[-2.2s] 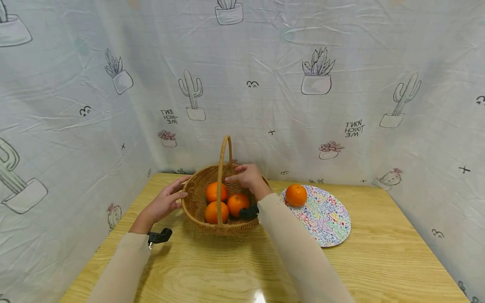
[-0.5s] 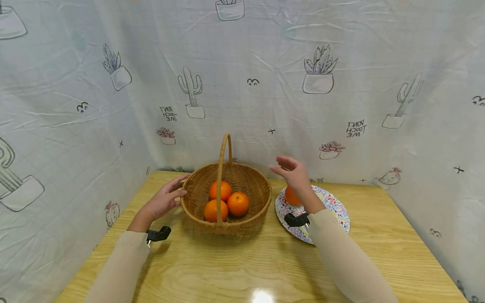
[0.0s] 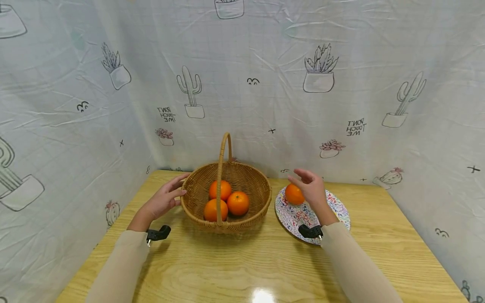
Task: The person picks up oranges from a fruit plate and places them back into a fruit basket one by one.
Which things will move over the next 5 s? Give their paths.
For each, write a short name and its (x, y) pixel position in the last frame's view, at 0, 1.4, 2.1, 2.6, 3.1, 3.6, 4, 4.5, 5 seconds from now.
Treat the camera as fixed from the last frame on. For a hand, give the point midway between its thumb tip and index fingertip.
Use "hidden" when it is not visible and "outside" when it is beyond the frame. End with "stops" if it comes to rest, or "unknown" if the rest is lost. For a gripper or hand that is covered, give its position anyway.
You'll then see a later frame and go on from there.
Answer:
right hand: (290, 174) (291, 187) (291, 189) stops

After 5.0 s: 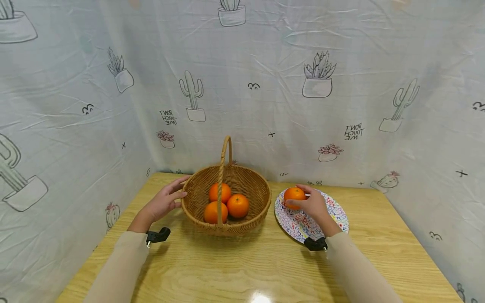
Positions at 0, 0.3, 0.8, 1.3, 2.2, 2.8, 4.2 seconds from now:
orange: (295, 199) (292, 195) (290, 189) (287, 182) (266, 171) (249, 172) (237, 179)
right hand: (290, 194) (289, 191) (287, 183) (285, 177) (262, 167) (244, 168) (231, 175)

